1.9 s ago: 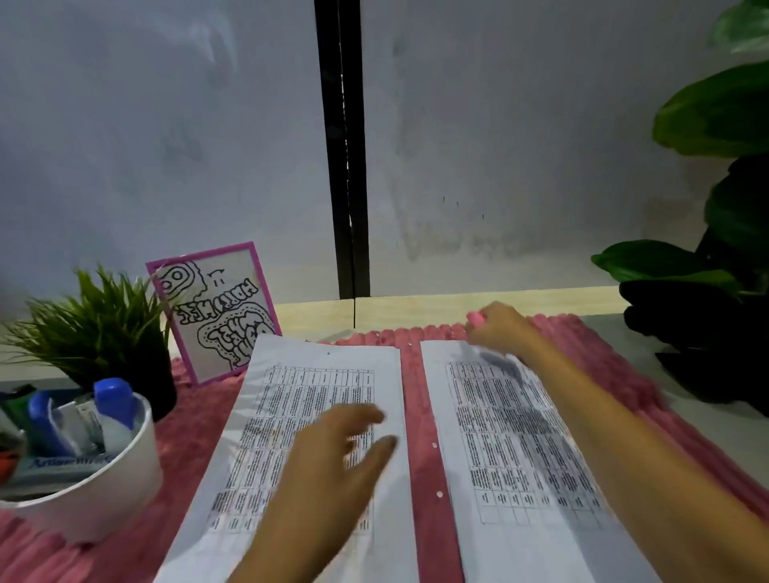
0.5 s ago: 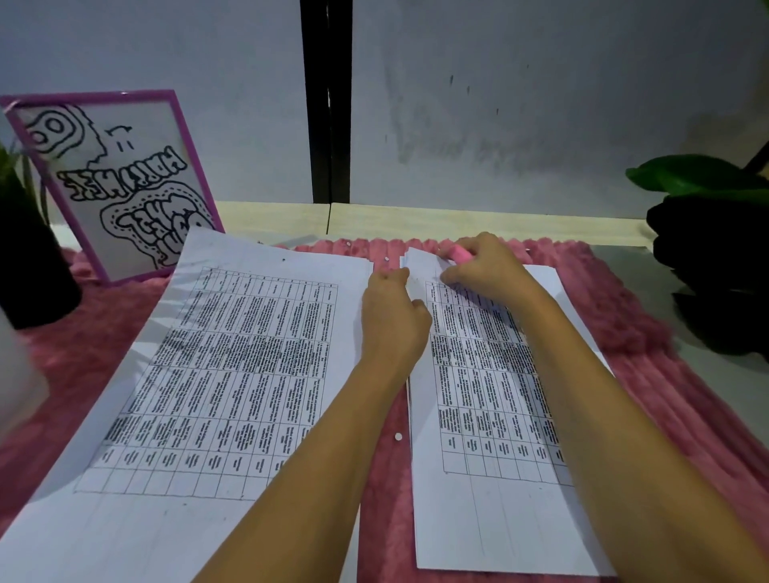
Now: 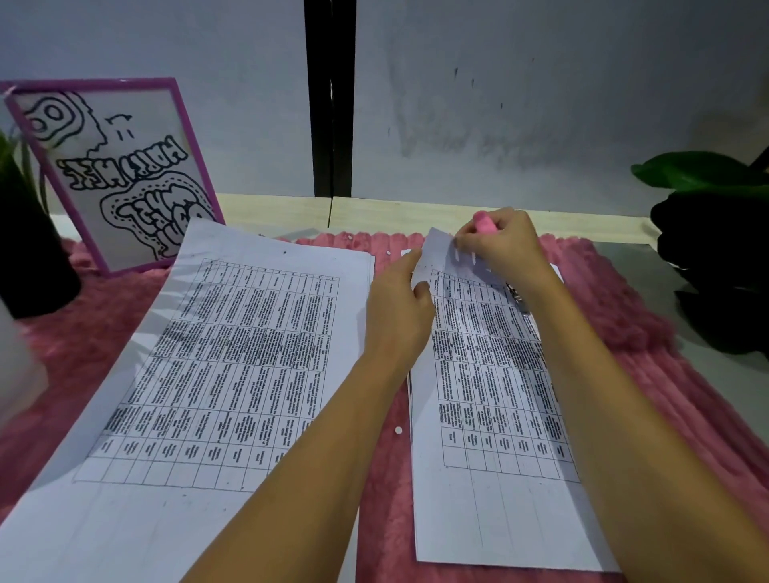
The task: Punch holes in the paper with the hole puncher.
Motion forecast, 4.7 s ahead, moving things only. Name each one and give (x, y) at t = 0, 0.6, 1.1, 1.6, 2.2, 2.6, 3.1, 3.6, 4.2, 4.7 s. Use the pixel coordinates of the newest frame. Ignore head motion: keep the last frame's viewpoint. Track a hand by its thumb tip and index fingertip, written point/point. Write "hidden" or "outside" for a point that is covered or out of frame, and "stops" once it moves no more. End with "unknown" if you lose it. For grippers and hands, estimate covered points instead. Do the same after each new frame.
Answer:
pink-handled hole puncher: (487, 227) (479, 232) (475, 234) (478, 230) (488, 223) (490, 221) (506, 217) (513, 259) (514, 273) (528, 166)
left hand: (415, 282)/(424, 247) (407, 278)/(406, 250) (404, 277)/(409, 251) (416, 267)/(402, 251) (430, 270)/(411, 255) (435, 270)/(414, 256) (435, 268)/(418, 265) (427, 267)/(423, 262) (413, 257)/(420, 280) (417, 256)/(421, 280)
right hand: (461, 239)/(459, 244) (449, 245)/(455, 237) (447, 255)/(451, 250) (448, 249)/(457, 238) (449, 227)/(453, 221) (451, 231)/(454, 221) (464, 231)/(469, 222) (469, 233)/(474, 224) (454, 236)/(447, 235) (573, 76)/(532, 94)

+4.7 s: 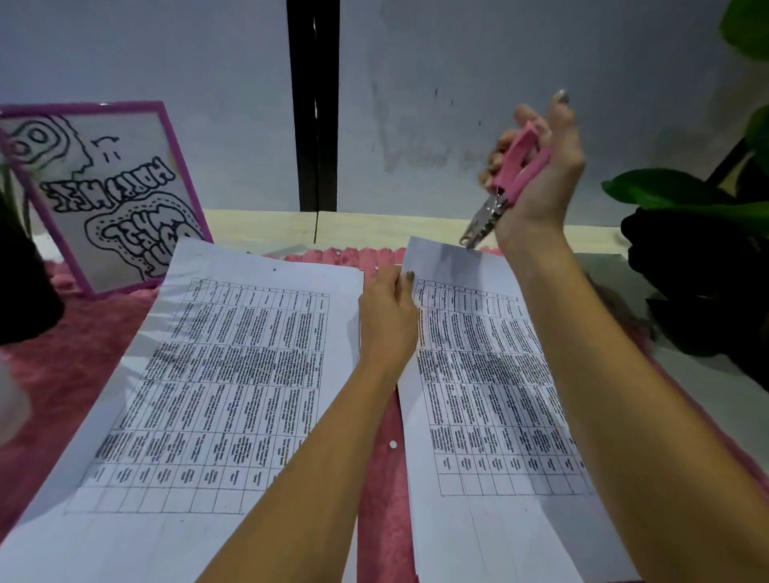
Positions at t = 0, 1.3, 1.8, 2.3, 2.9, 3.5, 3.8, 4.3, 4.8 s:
pink-handled hole puncher: (507, 186) (470, 188) (462, 199) (463, 206) (465, 212) (466, 217) (476, 217) (528, 219) (525, 221)
left hand: (404, 271)/(409, 295) (406, 269)/(416, 272) (405, 268)/(414, 276) (409, 269)/(416, 278) (419, 265)/(405, 303) (424, 270)/(409, 304) (419, 267)/(406, 300) (416, 265)/(409, 290) (428, 269)/(429, 271)
right hand: (545, 105)/(508, 120) (519, 134)/(481, 130) (495, 141)/(463, 146) (482, 156)/(468, 165) (485, 157)/(460, 160) (478, 159)/(461, 168) (493, 161)/(475, 170) (556, 166)/(533, 175) (548, 174)/(533, 182)

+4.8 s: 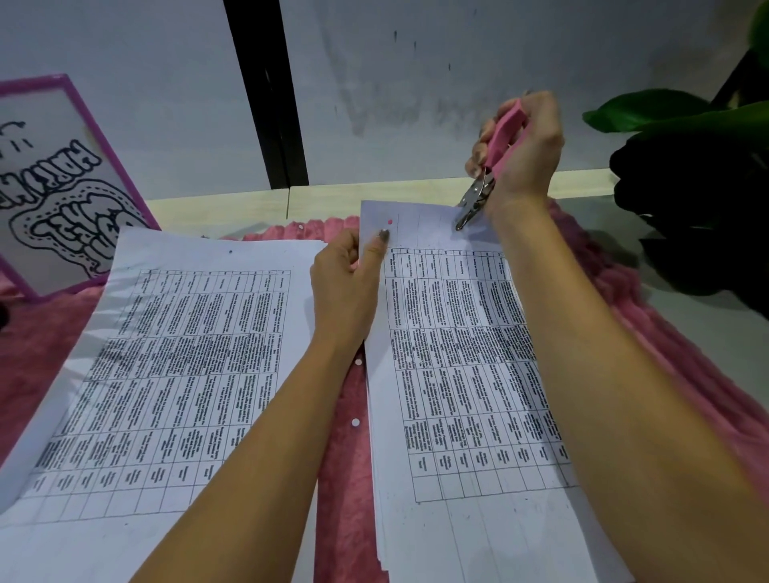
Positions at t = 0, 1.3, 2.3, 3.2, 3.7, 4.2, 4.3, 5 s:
pink-handled hole puncher: (491, 166) (544, 173) (539, 175) (621, 310) (670, 276) (739, 246) (702, 279) (374, 346)
printed paper sheet: (464, 370) (468, 370) (465, 371) (452, 328) (462, 284) (523, 77) (514, 141) (184, 376)
left hand: (387, 232)/(390, 233) (388, 244)/(384, 236) (393, 250)/(383, 234) (371, 186)/(363, 170) (344, 221)/(328, 161) outside (377, 89)/(372, 42) (43, 352)/(91, 354)
right hand: (511, 107)/(496, 118) (570, 106)/(546, 119) (566, 101)/(523, 118) (553, 265)/(532, 249) (608, 209)/(571, 195) (694, 148)/(671, 87) (666, 199)/(640, 147) (291, 309)/(303, 313)

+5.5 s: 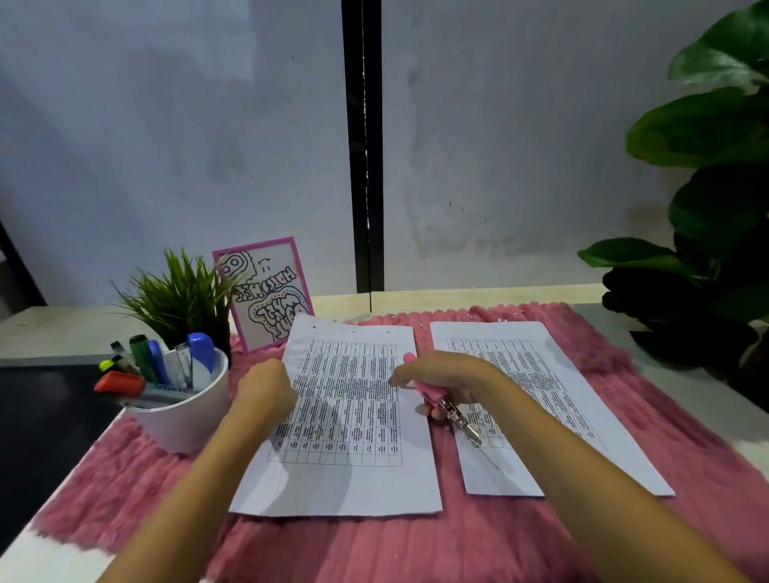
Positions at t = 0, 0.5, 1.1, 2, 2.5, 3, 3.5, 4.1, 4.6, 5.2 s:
pink-handled hole puncher: (440, 399) (470, 365) (462, 321) (482, 300) (477, 293) (480, 257) (467, 269) (470, 280) (481, 281) (516, 282)
printed paper sheet: (344, 406) (352, 389) stops
printed paper sheet: (531, 387) (531, 387) (531, 387) (505, 397) (508, 401) (507, 396) (502, 397) (500, 399) (503, 401) (508, 401)
left hand: (279, 388)/(283, 394) (332, 367)/(339, 368) (465, 346)/(445, 324) (449, 324)/(437, 313) (442, 320)/(440, 316) (440, 318)/(433, 316) (443, 318)/(438, 316) stops
right hand: (391, 385)/(404, 385) (424, 340)/(430, 327) (451, 333)/(450, 320) (464, 309)/(466, 311) (460, 303)/(455, 299) (478, 222)/(478, 227) (468, 239)/(457, 234) (469, 250)/(469, 255) (482, 254)/(472, 253) (522, 255)/(518, 256)

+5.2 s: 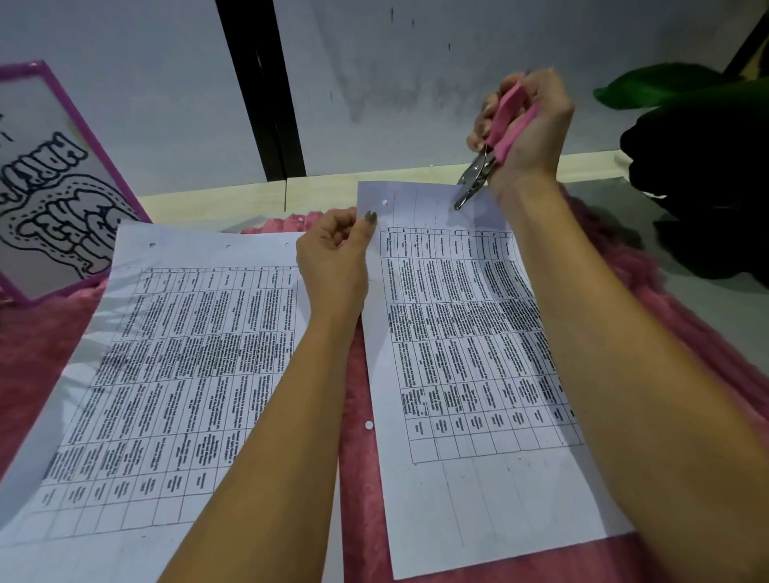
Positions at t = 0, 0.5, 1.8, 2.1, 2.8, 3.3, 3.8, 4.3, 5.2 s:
pink-handled hole puncher: (495, 147) (490, 155) (545, 152) (545, 153) (578, 122) (646, 265) outside outside (363, 357)
printed paper sheet: (471, 343) (469, 342) (472, 344) (472, 343) (468, 338) (485, 264) (530, 110) outside (186, 402)
left hand: (371, 215)/(371, 213) (378, 214)/(375, 216) (389, 220)/(387, 217) (388, 220)/(385, 208) (381, 216)/(376, 201) (391, 66)/(380, 54) (373, 130)/outside (240, 31)/outside (34, 405)/(87, 363)
right hand: (509, 90)/(502, 93) (503, 99)/(506, 107) (565, 96)/(563, 104) (565, 95)/(559, 101) (571, 49)/(563, 36) (585, 195)/(564, 197) outside/(734, 44) outside (292, 311)/(305, 309)

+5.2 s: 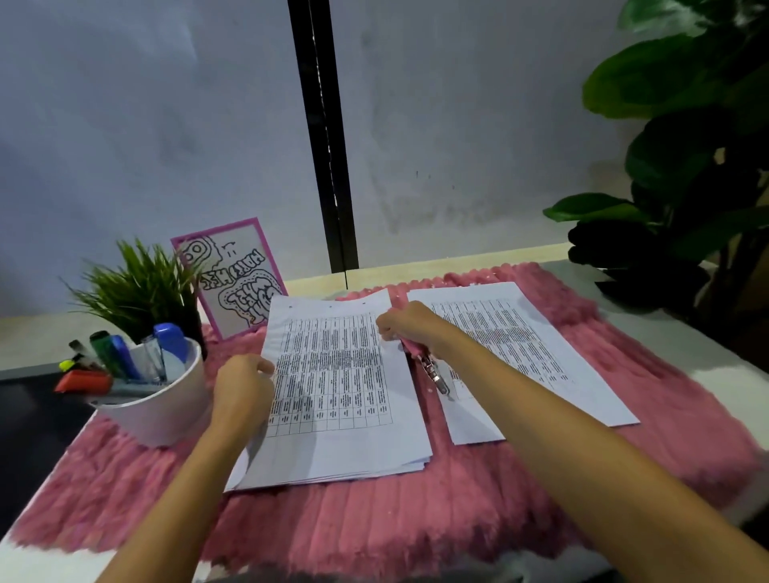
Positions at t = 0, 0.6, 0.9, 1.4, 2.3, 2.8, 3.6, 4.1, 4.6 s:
pink-handled hole puncher: (423, 357) (435, 322) (439, 308) (446, 288) (452, 270) (448, 282) (480, 286) (479, 285) (449, 269)
printed paper sheet: (505, 346) (505, 346) (505, 346) (505, 346) (477, 343) (476, 346) (475, 337) (477, 336) (477, 343)
left hand: (251, 383)/(269, 366) (322, 343)/(338, 317) (434, 315)/(443, 311) (423, 312)/(422, 317) (425, 316)/(426, 312) (420, 317)/(427, 309) (423, 299)/(417, 289) (426, 297)/(410, 279) (431, 307)/(416, 294)
right hand: (385, 331)/(388, 333) (424, 298)/(430, 299) (444, 298)/(434, 291) (439, 300)/(435, 282) (442, 282)/(438, 281) (446, 292)/(445, 298) (442, 272)/(436, 269) (438, 271)/(430, 265) (441, 275)/(437, 281)

